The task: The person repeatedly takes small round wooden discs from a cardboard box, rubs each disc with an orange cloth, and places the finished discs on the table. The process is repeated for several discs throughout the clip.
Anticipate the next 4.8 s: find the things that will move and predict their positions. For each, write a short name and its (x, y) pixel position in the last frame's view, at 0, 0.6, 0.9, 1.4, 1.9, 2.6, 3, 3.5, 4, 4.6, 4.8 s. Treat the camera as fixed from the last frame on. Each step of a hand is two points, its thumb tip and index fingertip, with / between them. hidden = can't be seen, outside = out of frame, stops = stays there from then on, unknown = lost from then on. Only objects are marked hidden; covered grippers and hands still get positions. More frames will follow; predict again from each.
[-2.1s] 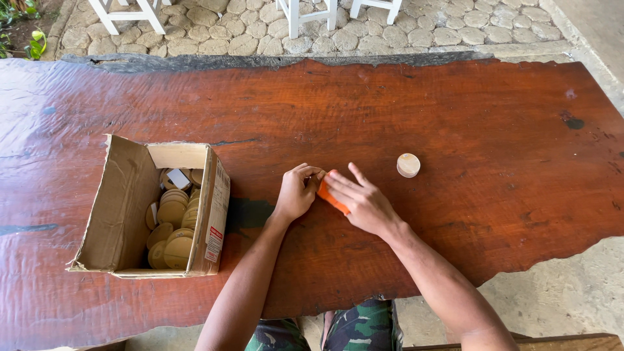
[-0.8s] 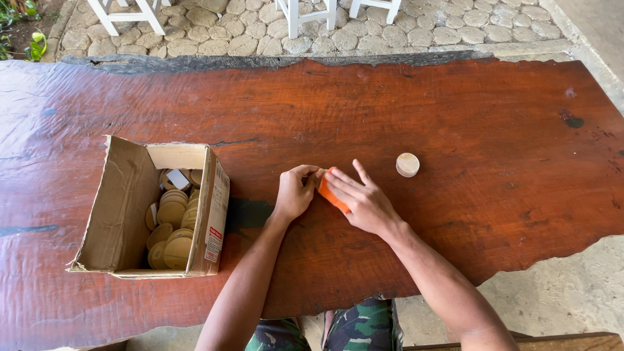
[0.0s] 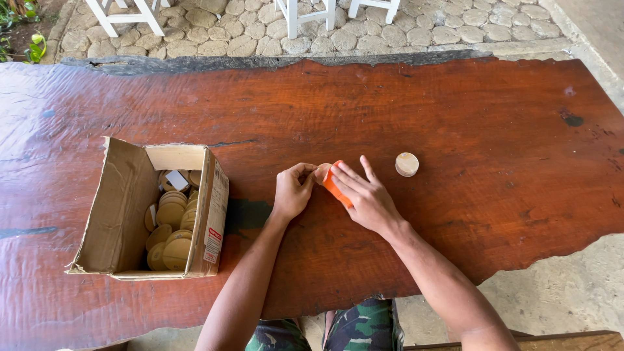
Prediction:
orange cloth: (337, 186) (334, 189) (331, 196) (339, 184) (328, 201) (329, 198) (330, 197) (334, 187) (330, 198) stops
right hand: (341, 195)/(331, 177) (338, 200)/(325, 183) (339, 203)/(324, 188) (343, 195)/(332, 175) (338, 206)/(324, 189) (339, 204)/(323, 185) (338, 205)/(322, 190) (341, 198)/(328, 179) (340, 202)/(323, 187) (340, 196)/(329, 177) (339, 202)/(324, 188)

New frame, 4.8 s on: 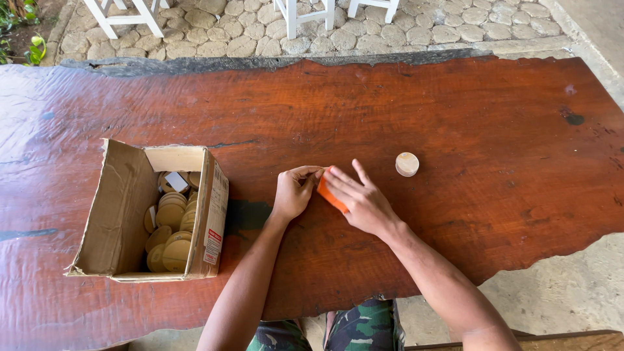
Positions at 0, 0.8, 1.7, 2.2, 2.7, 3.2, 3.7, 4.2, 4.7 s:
orange cloth: (332, 194) (332, 196) (336, 189) (332, 195) (343, 181) (338, 194) (346, 194) (343, 202) (348, 198)
round wooden disc: hidden hidden (325, 175) (326, 172) (322, 168) (323, 167) (332, 184) (336, 186) (359, 172)
left hand: (321, 171)/(328, 170) (320, 172)/(325, 172) (320, 173)/(325, 171) (319, 171)/(321, 169) (313, 169)/(317, 166) (313, 169)/(314, 166) (325, 183)/(329, 171) (330, 188)/(330, 178) (340, 209)/(335, 183)
right hand: (340, 202)/(324, 188) (341, 200)/(324, 182) (340, 197)/(329, 179) (336, 205)/(324, 187) (343, 190)/(339, 170) (322, 216)/(331, 182) (326, 206)/(344, 181) (339, 191)/(340, 185) (366, 175)/(363, 162)

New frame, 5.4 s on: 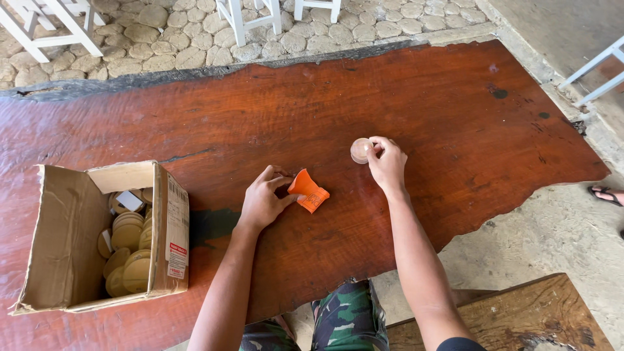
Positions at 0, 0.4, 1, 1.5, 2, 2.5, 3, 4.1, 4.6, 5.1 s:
orange cloth: (308, 191) (300, 193) (295, 189) (297, 180) (295, 181) (294, 182) (294, 181) (300, 177) (300, 177) (309, 175)
round wooden disc: hidden hidden hidden hidden hidden hidden (123, 232) (266, 185) (273, 182) (285, 178)
left hand: (300, 200)/(294, 183) (287, 189)/(285, 186) (285, 181)/(282, 186) (278, 184)/(276, 174) (115, 248)/(111, 236) (138, 268)/(127, 257) (121, 223)/(130, 219) (274, 189)/(265, 169) (272, 175)/(272, 174) (278, 176)/(279, 179)
right hand: (367, 148)/(369, 140) (337, 155)/(339, 150) (294, 203)/(286, 177) (302, 191)/(289, 176) (303, 191)/(287, 181) (299, 188)/(286, 180) (300, 186)/(289, 179) (306, 183)/(294, 174) (305, 182)/(292, 173) (307, 177)/(298, 169)

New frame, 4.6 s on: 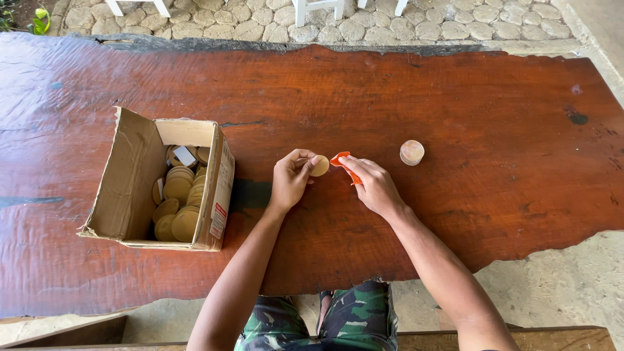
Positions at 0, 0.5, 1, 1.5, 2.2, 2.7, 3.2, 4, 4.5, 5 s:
orange cloth: (346, 166) (357, 165) (344, 166) (332, 184) (331, 183) (342, 167) (331, 183) (343, 166) (331, 183) (340, 170)
round wooden disc: (318, 166) (331, 164) (330, 164) (328, 158) stops
right hand: (350, 172)/(339, 161) (354, 168)/(347, 157) (347, 175)/(332, 158) (347, 186)/(322, 177) (348, 186)/(322, 175) (356, 180)/(331, 161) (348, 188)/(319, 177) (354, 179)/(331, 160) (345, 189)/(320, 177) (354, 181)/(331, 160)

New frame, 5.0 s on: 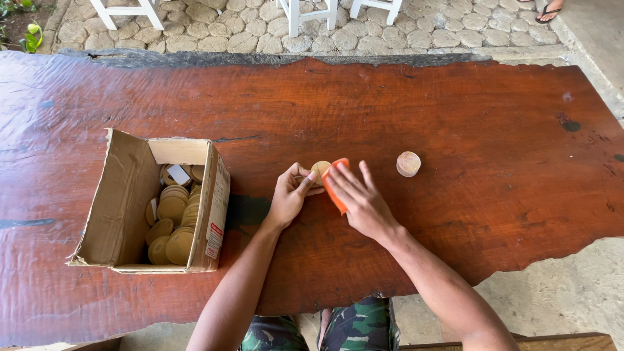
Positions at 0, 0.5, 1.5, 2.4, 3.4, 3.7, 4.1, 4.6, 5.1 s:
orange cloth: (336, 185) (331, 192) (334, 189) (327, 200) (326, 200) (328, 197) (327, 200) (338, 183) (326, 200)
right hand: (351, 196)/(327, 176) (340, 203)/(318, 188) (342, 199)/(321, 184) (340, 204)/(315, 193) (343, 202)/(316, 190) (346, 199)/(320, 183) (342, 203)/(316, 191) (352, 195)/(328, 175) (342, 203)/(316, 191)

